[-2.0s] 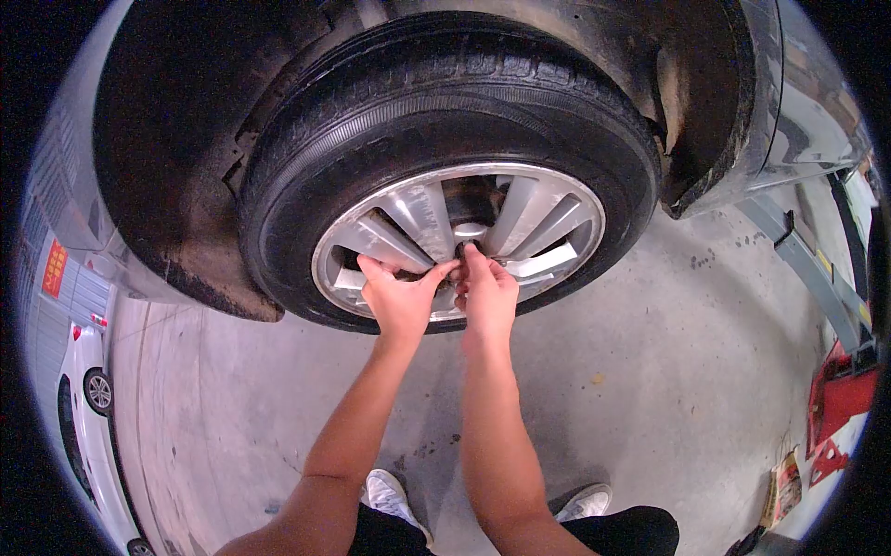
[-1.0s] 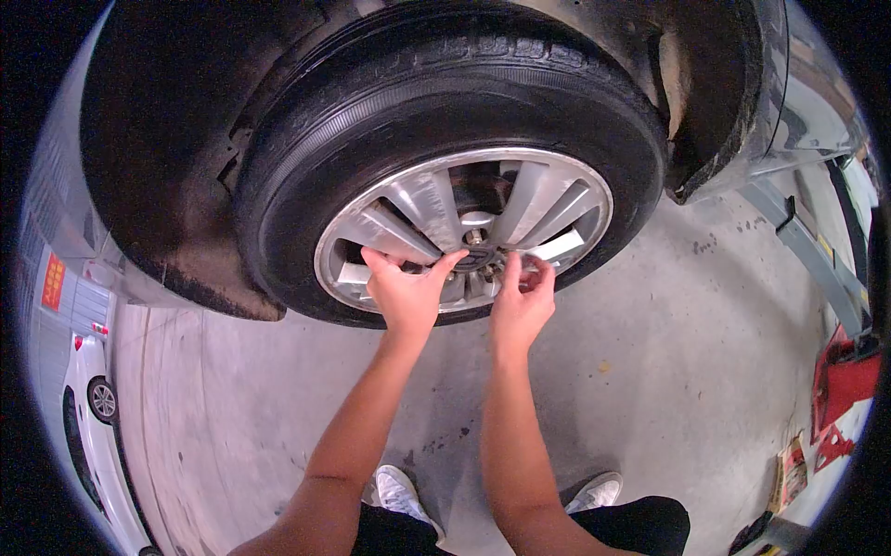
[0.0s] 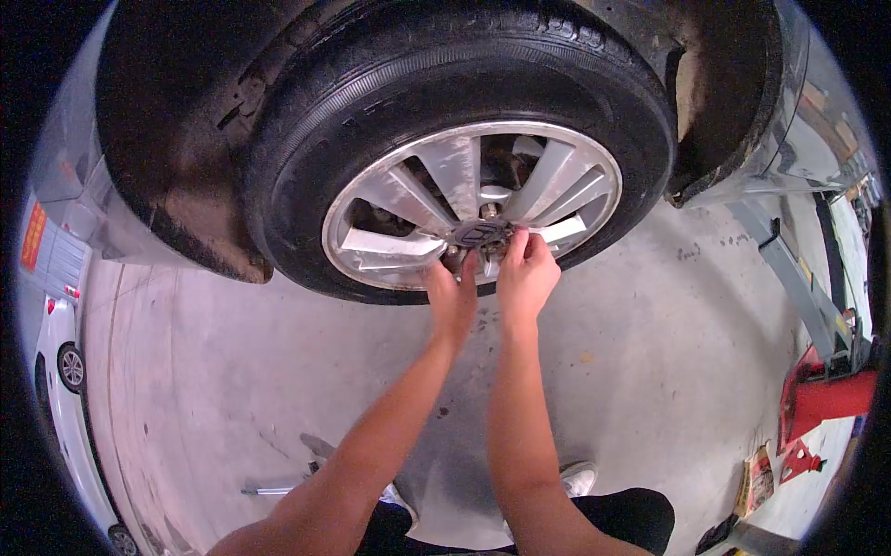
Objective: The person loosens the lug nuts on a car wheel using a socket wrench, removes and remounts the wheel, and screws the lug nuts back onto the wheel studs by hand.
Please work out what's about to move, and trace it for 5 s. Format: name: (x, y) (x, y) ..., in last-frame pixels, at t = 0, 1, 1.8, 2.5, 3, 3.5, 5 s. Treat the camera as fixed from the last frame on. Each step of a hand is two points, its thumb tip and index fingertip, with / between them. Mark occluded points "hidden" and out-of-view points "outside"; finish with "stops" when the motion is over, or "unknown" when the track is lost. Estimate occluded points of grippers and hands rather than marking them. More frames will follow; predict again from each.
left hand: (478, 258)/(443, 248) (483, 239)/(470, 235) (483, 239)/(474, 238) (483, 237)/(472, 238) (483, 243)/(472, 240) (483, 240)/(475, 242) (485, 237)/(466, 240)
right hand: (512, 233)/(522, 238) (516, 229)/(528, 234) (519, 228)/(525, 232) (525, 231)/(537, 232) (516, 229)/(521, 234) (523, 228)/(525, 232) (492, 251)/(488, 252)

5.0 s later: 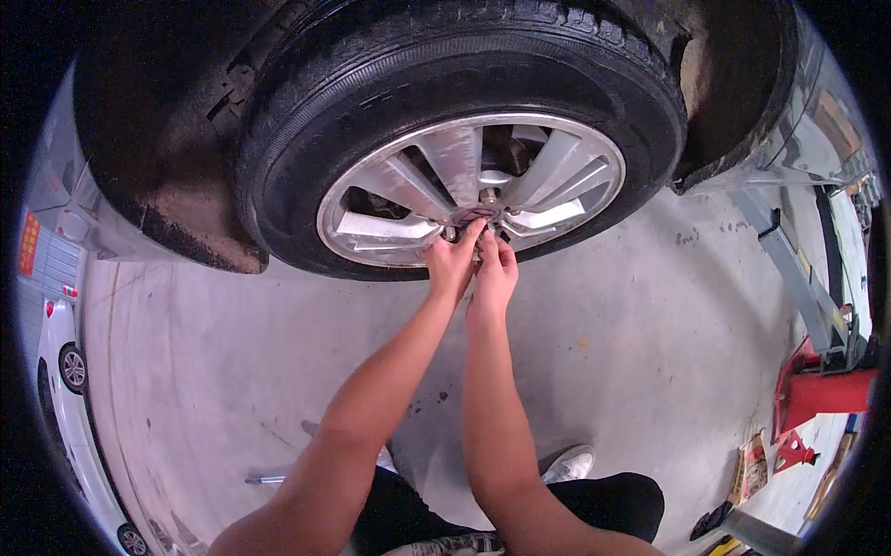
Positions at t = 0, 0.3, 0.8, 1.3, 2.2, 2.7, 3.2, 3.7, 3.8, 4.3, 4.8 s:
left hand: (483, 221)/(464, 224) (482, 221)/(464, 222) (477, 222)/(467, 225) (480, 219)/(469, 223) (481, 222)/(464, 220) (481, 220)/(461, 220) (483, 219)/(433, 238) (480, 220)/(435, 235) (480, 222)/(442, 232) (484, 222)/(449, 230) (475, 220)/(442, 234)

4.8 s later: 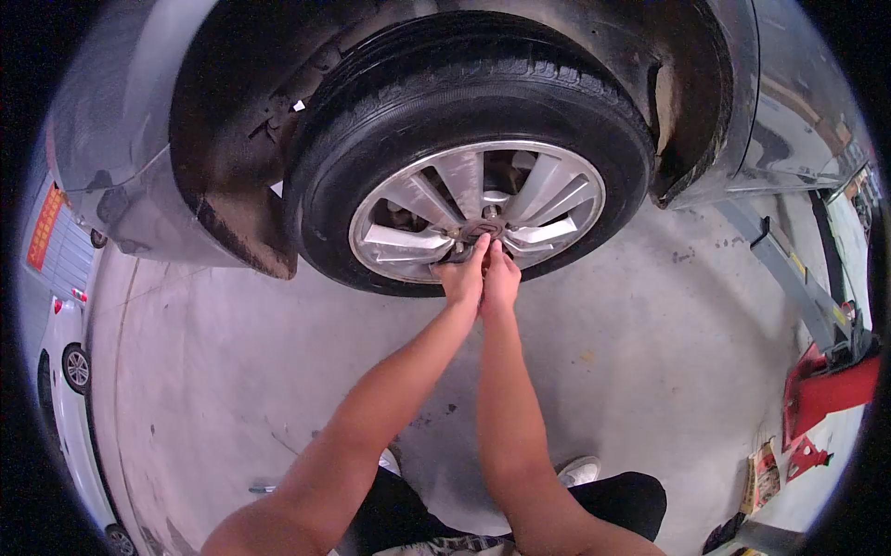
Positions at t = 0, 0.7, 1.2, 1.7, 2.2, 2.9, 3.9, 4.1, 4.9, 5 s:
left hand: (481, 236)/(452, 251) (486, 239)/(452, 255) (483, 235)/(482, 251) (475, 229)/(480, 248) (473, 223)/(484, 239) (447, 242)/(474, 254) (408, 255)/(449, 252) (410, 252)/(450, 249) (405, 259)/(447, 255) (403, 260)/(446, 256)
right hand: (493, 242)/(487, 249) (498, 239)/(486, 249) (501, 239)/(492, 246) (490, 243)/(493, 250) (491, 243)/(497, 248) (460, 236)/(464, 245) (450, 245)/(460, 250) stops

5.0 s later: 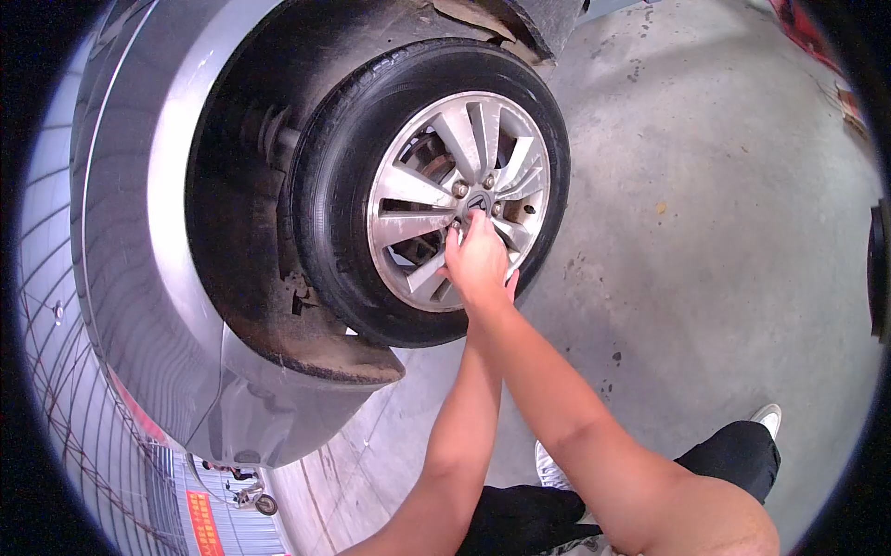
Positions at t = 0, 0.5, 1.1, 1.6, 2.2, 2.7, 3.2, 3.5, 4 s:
right hand: (457, 229)/(471, 228) (457, 233)/(468, 229) (475, 214)/(475, 225) (481, 237)/(490, 238) (483, 227)/(488, 245) stops

